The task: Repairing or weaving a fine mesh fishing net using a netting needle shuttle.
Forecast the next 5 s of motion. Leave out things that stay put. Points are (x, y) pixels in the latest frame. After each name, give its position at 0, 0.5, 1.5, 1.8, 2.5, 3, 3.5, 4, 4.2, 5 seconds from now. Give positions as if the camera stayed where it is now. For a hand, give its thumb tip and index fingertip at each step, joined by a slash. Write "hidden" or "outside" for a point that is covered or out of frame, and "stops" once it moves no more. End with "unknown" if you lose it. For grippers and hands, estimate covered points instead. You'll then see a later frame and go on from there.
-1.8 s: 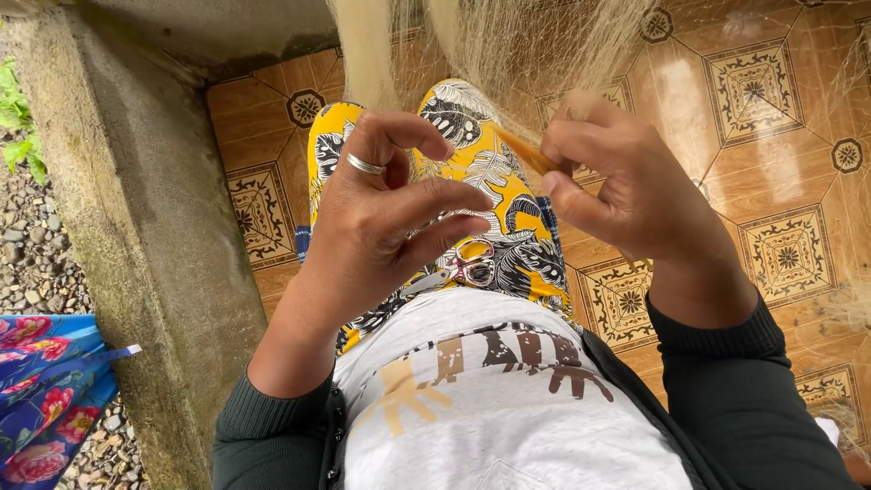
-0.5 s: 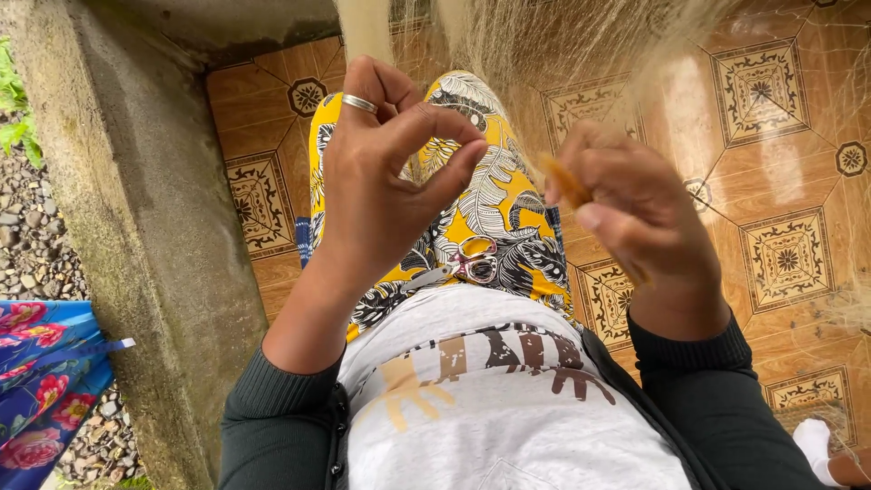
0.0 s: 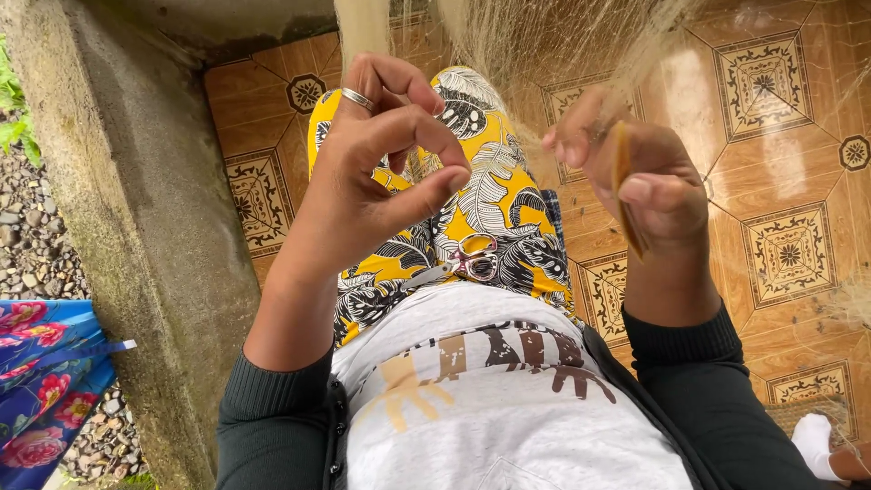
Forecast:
orange netting needle: (623, 191) (639, 192) (620, 192) (612, 190) (593, 196) (590, 189) (582, 183) (571, 182) (566, 179) (563, 167)
pale fine mesh fishing net: (531, 48) (536, 48) (528, 47) (529, 46) (524, 44) (519, 46) (507, 47) stops
left hand: (469, 169)/(462, 167) (397, 117)/(453, 135) (429, 95)/(449, 99) (443, 110)/(459, 114) (438, 101)/(453, 81) (480, 122)/(477, 115) (485, 156)/(490, 152) (468, 174)/(474, 173) (468, 178)/(475, 177) (478, 205)/(481, 196)
right hand: (629, 190)/(614, 196) (643, 187)/(625, 196) (623, 193)/(607, 198) (614, 187)/(577, 179) (587, 198)/(589, 203) (584, 190)/(594, 197) (575, 176)/(580, 182) (563, 177)/(573, 183) (562, 175)/(568, 180) (567, 166)/(591, 179)

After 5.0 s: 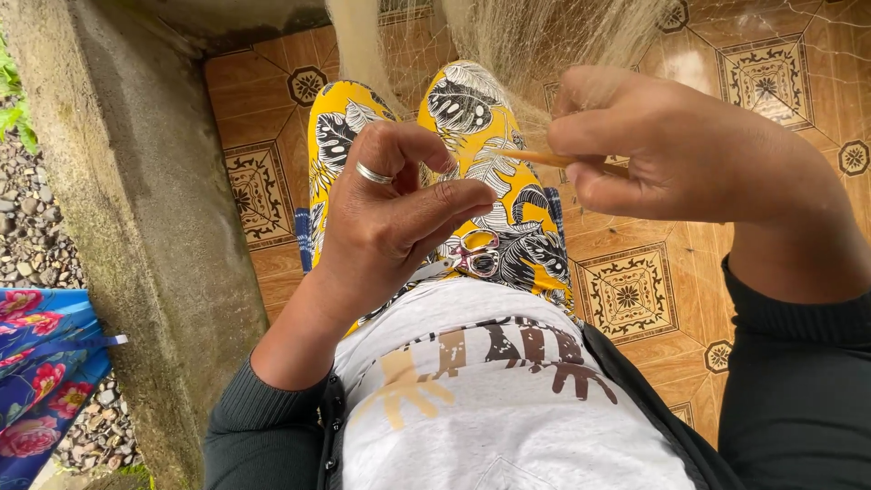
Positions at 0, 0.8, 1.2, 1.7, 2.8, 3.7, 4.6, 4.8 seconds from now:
orange netting needle: (572, 163) (499, 211) (471, 218) (476, 216) (334, 260) (503, 95) (328, 139) (265, 115)
pale fine mesh fishing net: (517, 45) (503, 28) (501, 34) outside outside outside outside outside
left hand: (485, 200)/(489, 190) (452, 208)/(459, 198) (436, 290)/(440, 174) (514, 232)/(527, 145) (286, 232)/(360, 263) (572, 151)/(544, 58) (411, 146)/(397, 123) (353, 102)/(350, 99)
right hand: (576, 162)/(599, 175) (506, 213)/(512, 217) (475, 227)/(451, 208) (479, 234)/(478, 218) (700, 174)/(651, 194) (710, 176)/(669, 136) (622, 119)/(621, 96) (591, 107)/(602, 77)

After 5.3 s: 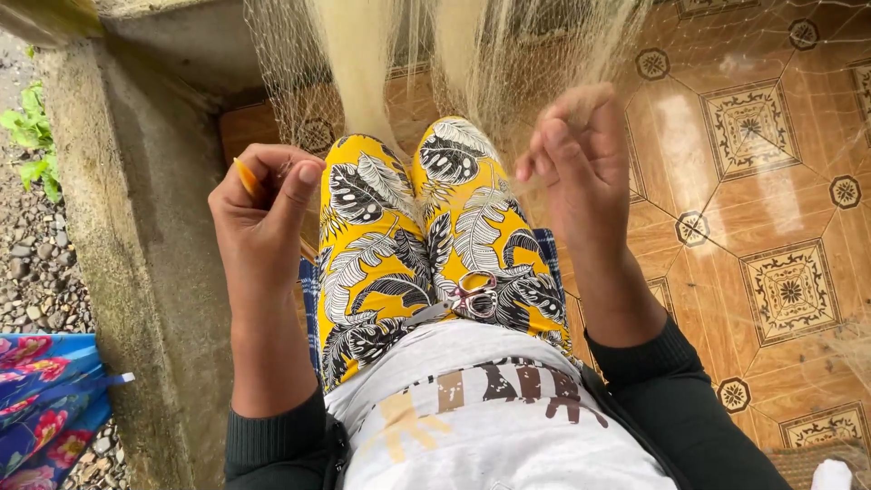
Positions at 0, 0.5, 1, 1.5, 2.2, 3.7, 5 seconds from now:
orange netting needle: (249, 181) (253, 167) (269, 165) (267, 162) (286, 152) (312, 151) (539, 228)
pale fine mesh fishing net: (490, 61) (497, 71) (495, 70) (488, 73) (499, 79) (518, 81) (547, 92)
left hand: (317, 162)/(315, 167) (315, 145)/(313, 157) (331, 147)/(323, 160) (329, 141)/(323, 157) (346, 135)/(339, 150) (368, 134)/(364, 142) (525, 196)/(557, 188)
right hand: (550, 128)/(553, 125) (592, 101)/(591, 106) (605, 105)/(603, 117) (614, 106)/(612, 111) (616, 113)/(610, 108) (586, 175)/(616, 111) (655, 199)/(637, 186)

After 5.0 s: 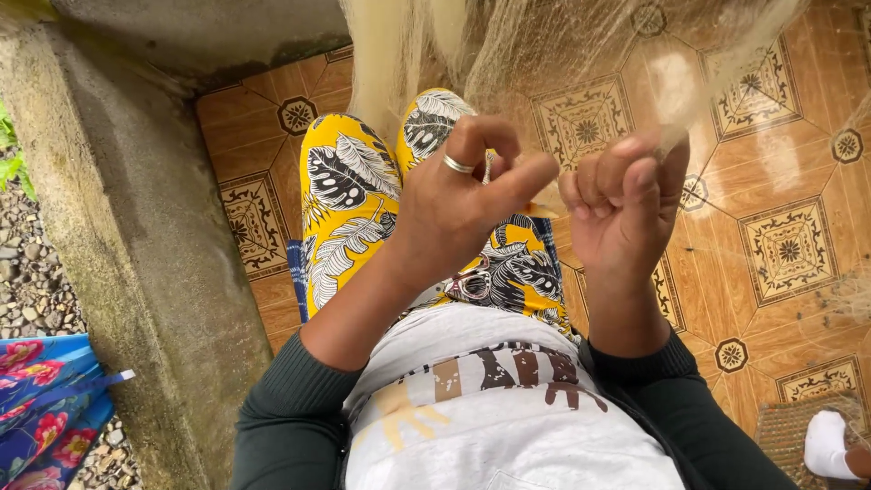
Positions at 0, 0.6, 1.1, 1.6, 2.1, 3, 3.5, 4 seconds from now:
orange netting needle: (524, 208) (463, 182) (450, 163) (458, 166) (437, 175) (431, 182) (436, 182) (451, 192)
left hand: (508, 174)/(541, 165) (454, 200)/(534, 165) (519, 211)/(517, 188) (518, 217)/(510, 160) (503, 197)/(493, 197) (483, 185)/(474, 184) (482, 174)/(474, 168) (493, 180)/(487, 174)
right hand: (646, 172)/(626, 159) (590, 171)/(572, 166) (571, 175)/(554, 172) (585, 189)/(562, 186) (594, 187)/(571, 186) (598, 145)/(589, 149) (574, 172)/(655, 108) (536, 159)/(509, 157)

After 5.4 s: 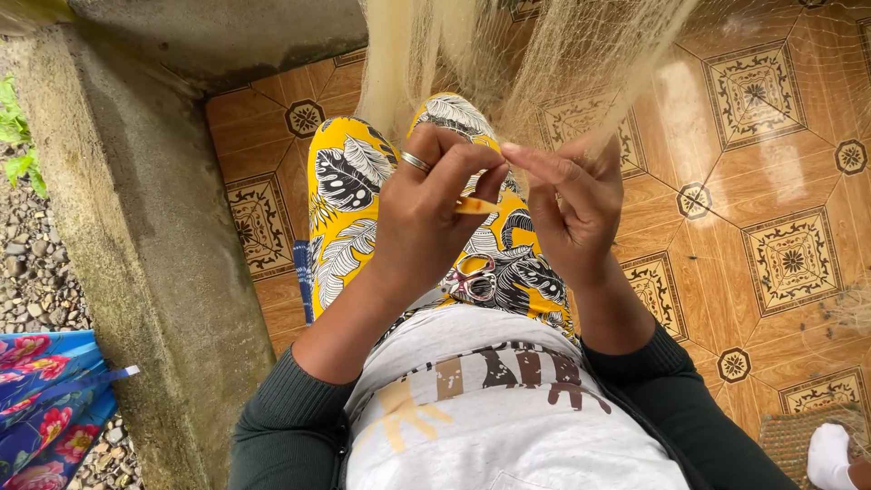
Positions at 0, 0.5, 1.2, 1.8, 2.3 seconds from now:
orange netting needle: (468, 206) (495, 263) (580, 296) (517, 229) (478, 173)
left hand: (499, 168)/(495, 161) (510, 222)/(513, 188) (583, 279)/(598, 261) (539, 231)/(527, 187) (477, 169)/(507, 163)
right hand: (536, 161)/(511, 149) (561, 159)/(545, 143) (596, 185)/(548, 153) (577, 185)/(549, 159) (558, 193)/(534, 183)

